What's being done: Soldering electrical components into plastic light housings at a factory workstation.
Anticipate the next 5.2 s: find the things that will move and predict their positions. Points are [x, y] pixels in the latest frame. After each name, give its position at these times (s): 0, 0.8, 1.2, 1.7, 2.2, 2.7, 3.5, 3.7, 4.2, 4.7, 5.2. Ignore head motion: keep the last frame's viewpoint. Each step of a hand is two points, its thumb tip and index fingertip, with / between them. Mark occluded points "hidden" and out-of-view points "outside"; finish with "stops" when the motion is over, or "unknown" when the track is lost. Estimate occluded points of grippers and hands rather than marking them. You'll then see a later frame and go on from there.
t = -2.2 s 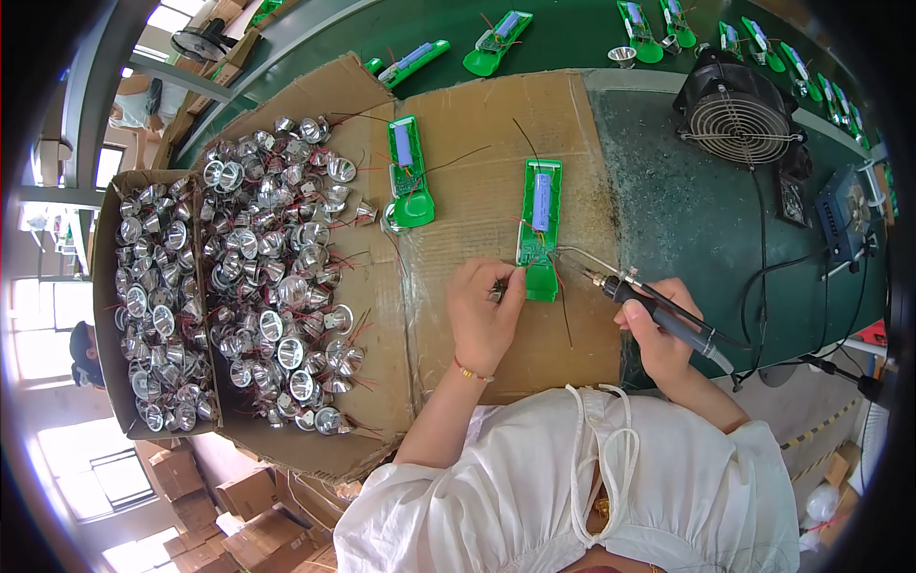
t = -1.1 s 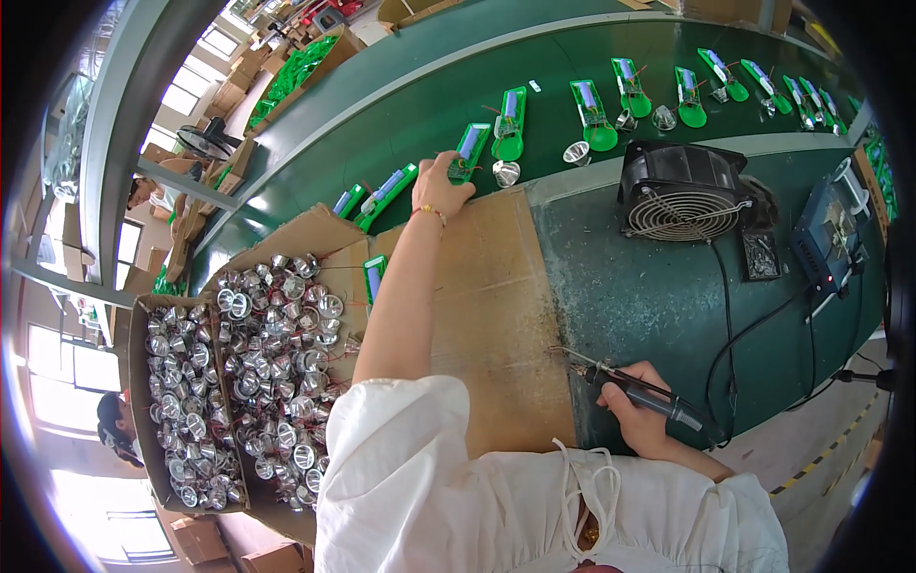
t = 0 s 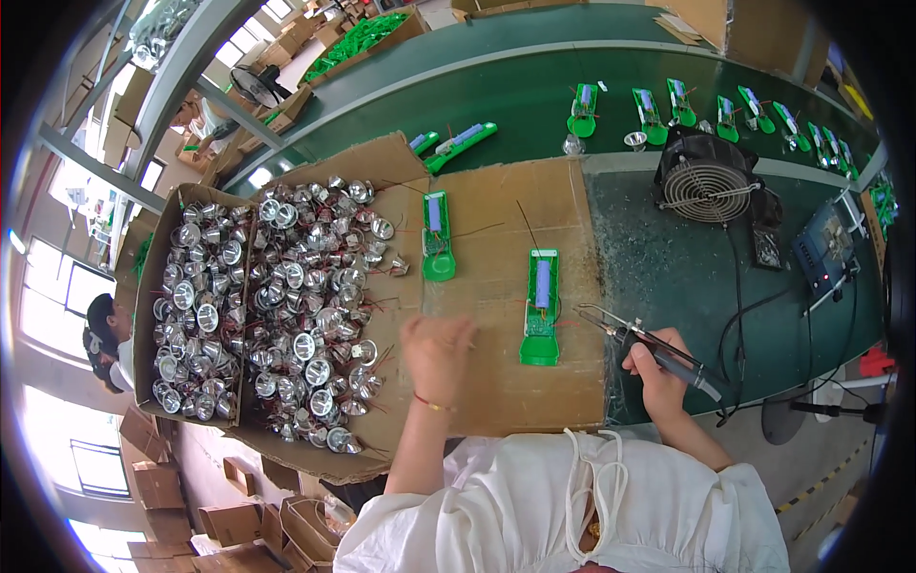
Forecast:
soldering iron: [664, 357] [635, 368] [634, 370] [634, 364] [638, 359] [645, 354] [678, 342] [673, 337] [684, 330] [685, 330] [687, 337]
green light housing with battery: [437, 235] [437, 235] [437, 235] [437, 235] [437, 235] [437, 235] [436, 246] [436, 249] [533, 295] stops
silver reflector cup with wires: hidden hidden hidden [520, 366] [520, 364] [523, 362] [552, 143] stops
silver reflector cup with wires: [398, 265] [398, 265] [398, 265] [398, 265] [398, 265] [398, 265] hidden hidden hidden [401, 255] [467, 254]
left hand: [469, 323]/[464, 317] [526, 339]/[520, 342] [530, 338]/[522, 343] [530, 338]/[523, 343] [527, 335]/[521, 344] [526, 335]/[519, 342] [487, 160]/[473, 143] [452, 241]/[443, 215] [421, 258]/[402, 260] [393, 260]/[391, 264] [459, 253]/[452, 250]
right hand: [636, 345]/[642, 343] [604, 359]/[612, 355] [604, 361]/[612, 357] [603, 353]/[610, 349] [610, 346]/[613, 346] [619, 343]/[624, 342] [649, 325]/[655, 326] [648, 320]/[653, 321] [663, 311]/[666, 311] [662, 312]/[665, 309] [662, 317]/[667, 317]

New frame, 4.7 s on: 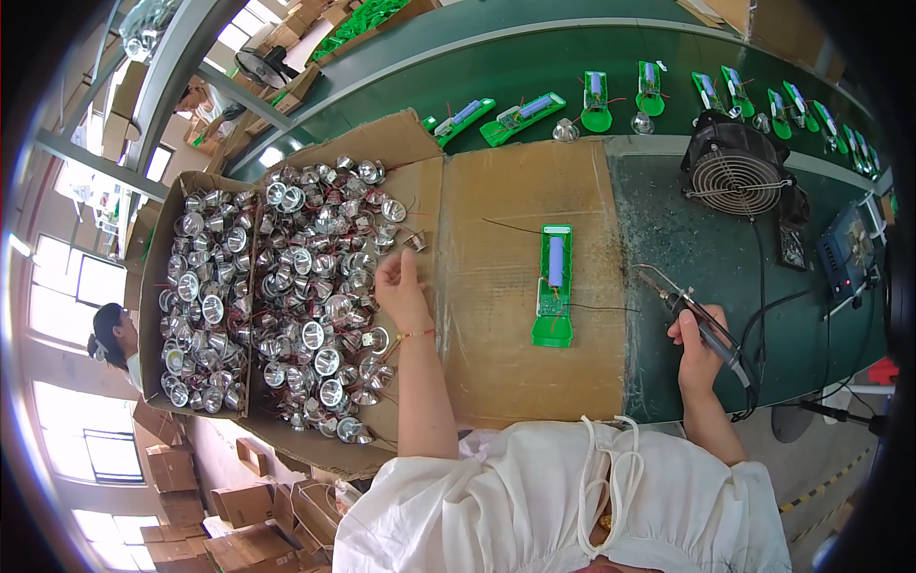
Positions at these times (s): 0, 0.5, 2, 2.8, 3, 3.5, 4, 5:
soldering iron: [708, 331] [710, 338] [653, 354] [662, 354] [674, 348] [698, 334] [701, 342] [711, 322]
green light housing with battery: [554, 285] [554, 285] [554, 285] [554, 285] [553, 284] [571, 138] [562, 57] [578, 68]
silver reflector cup with wires: [415, 241] [486, 241] [535, 357] [542, 352] [546, 349] [577, 174] [549, 79] [572, 91]
left hand: [407, 247]/[405, 250] [477, 240]/[470, 237] [543, 321]/[536, 326] [548, 319]/[540, 323] [547, 320]/[537, 323] [546, 170]/[543, 178] [549, 75]/[538, 70] [411, 215]/[404, 199]
right hand: [686, 310]/[689, 307] [686, 315]/[691, 316] [623, 341]/[629, 338] [637, 340]/[643, 335] [649, 334]/[655, 331] [675, 316]/[682, 318] [676, 325]/[684, 324] [689, 300]/[691, 302]

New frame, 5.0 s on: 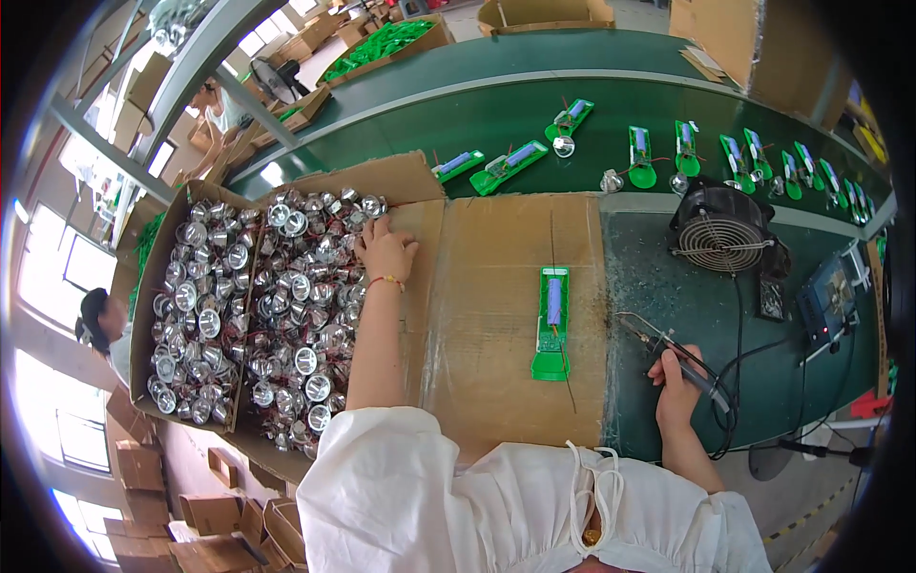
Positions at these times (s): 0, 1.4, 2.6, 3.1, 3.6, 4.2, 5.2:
soldering iron: [688, 368] [643, 382] [651, 390] [643, 390] [651, 391] [667, 387] [676, 375]
green light housing with battery: [552, 322] [552, 322] [552, 322] [552, 322] [552, 322] [571, 295] [648, 159]
silver reflector cup with wires: hidden hidden hidden [534, 347] [535, 346] [586, 335] [631, 182]
left hand: [413, 247]/[407, 231] [543, 345]/[536, 350] [539, 362]/[539, 356] [541, 353]/[535, 354] [541, 352]/[535, 353] [545, 329]/[536, 335] [488, 267]/[466, 267]
right hand: [669, 347]/[670, 349] [613, 368]/[618, 366] [624, 375]/[628, 372] [614, 377]/[621, 374] [623, 375]/[627, 374] [646, 371]/[651, 370] [657, 358]/[658, 359]

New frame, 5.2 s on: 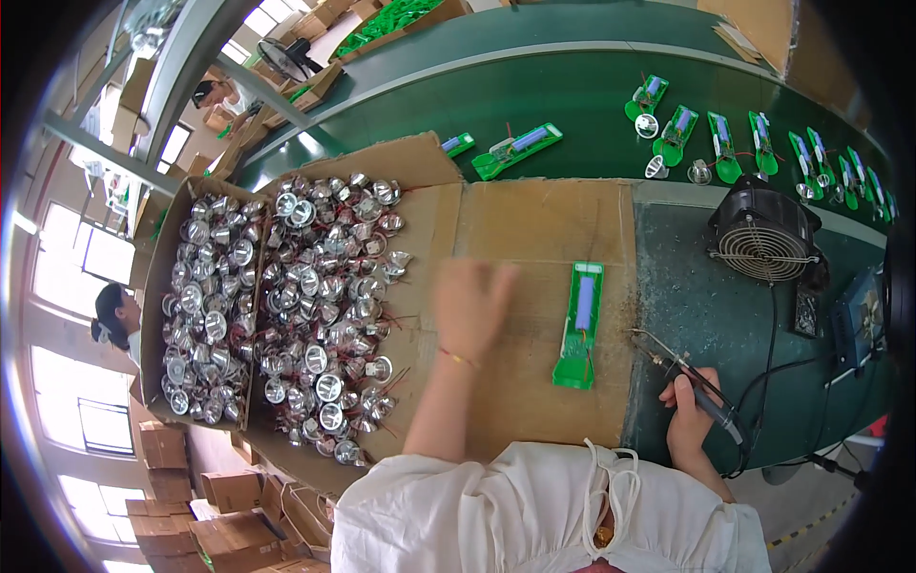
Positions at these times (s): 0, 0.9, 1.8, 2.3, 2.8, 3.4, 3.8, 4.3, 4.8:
soldering iron: [701, 394] [667, 419] [668, 417] [675, 414] [668, 413] [670, 410] [677, 411] [701, 400] [697, 402]
green light housing with battery: [580, 324] [580, 324] [580, 324] [580, 324] [580, 324] [580, 324] [580, 324] [599, 304] [665, 147]
green light housing with battery: [515, 150] [515, 150] [515, 150] [515, 150] [515, 150] [515, 150] [515, 150] [515, 150] [577, 141]
silver reflector cup with wires: hidden hidden [545, 390] [547, 390] [548, 382] [550, 384] [549, 383] [601, 387] [629, 167]
left hand: [505, 268]/[480, 266] [547, 363]/[544, 363] [565, 376]/[557, 377] [567, 375]/[559, 376] [567, 364]/[557, 366] [567, 366]/[559, 370] [567, 364]/[559, 370] [582, 334]/[567, 339] [548, 164]/[540, 133]
right hand: [683, 374]/[684, 373] [640, 401]/[650, 396] [639, 402]/[647, 399] [648, 396]/[653, 395] [639, 394]/[646, 392] [644, 391]/[649, 391] [652, 390]/[656, 390] [681, 379]/[685, 380] [672, 380]/[676, 381]

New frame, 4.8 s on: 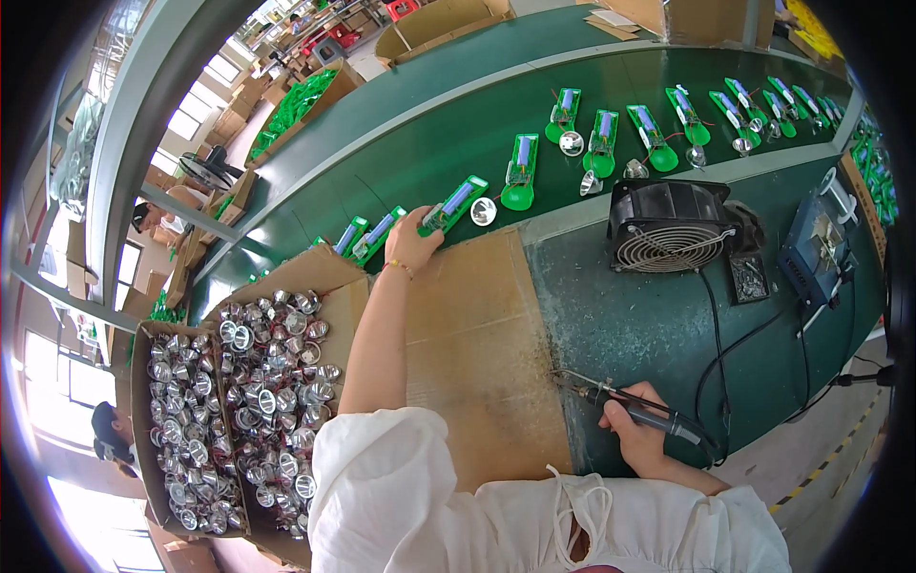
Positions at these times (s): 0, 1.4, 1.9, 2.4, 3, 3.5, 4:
soldering iron: [644, 414] [627, 443] [617, 453] [626, 453] [635, 453] [621, 456] [612, 444]
green light housing with battery: [452, 206] [499, 412] stops
left hand: [442, 231]/[429, 202] [487, 439]/[486, 442] [503, 431]/[499, 433] [505, 427]/[500, 431] [424, 433]/[421, 429] [506, 435]/[500, 436] [510, 426]/[504, 434]
right hand: [610, 402]/[616, 401] [594, 440]/[602, 431] [580, 448]/[591, 441] [589, 447]/[600, 439] [600, 445]/[609, 439] [586, 449]/[595, 443] [578, 435]/[585, 431]

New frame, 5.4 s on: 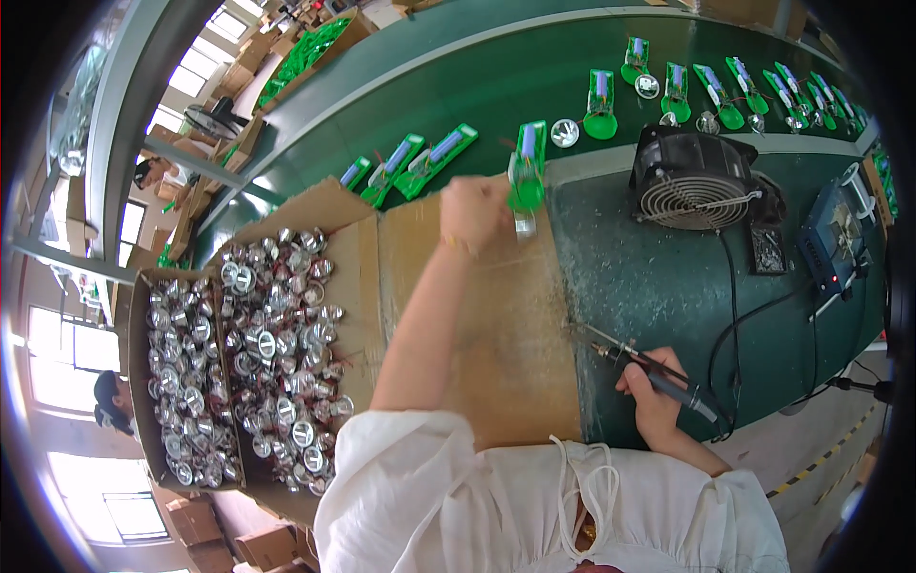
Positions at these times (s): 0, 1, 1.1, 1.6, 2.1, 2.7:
soldering iron: [664, 380] [671, 376] [668, 378] [622, 407] [616, 402] [611, 402]
silver reflector cup with wires: [524, 223] [519, 175] stops
left hand: [509, 190]/[503, 199] [440, 405]/[423, 395] [446, 415]/[432, 403] [496, 386]/[494, 387] stops
right hand: [634, 363]/[641, 361] [639, 355]/[643, 354] [637, 360]/[640, 358] [585, 400]/[596, 392] [578, 394]/[589, 388] [576, 392]/[584, 388]

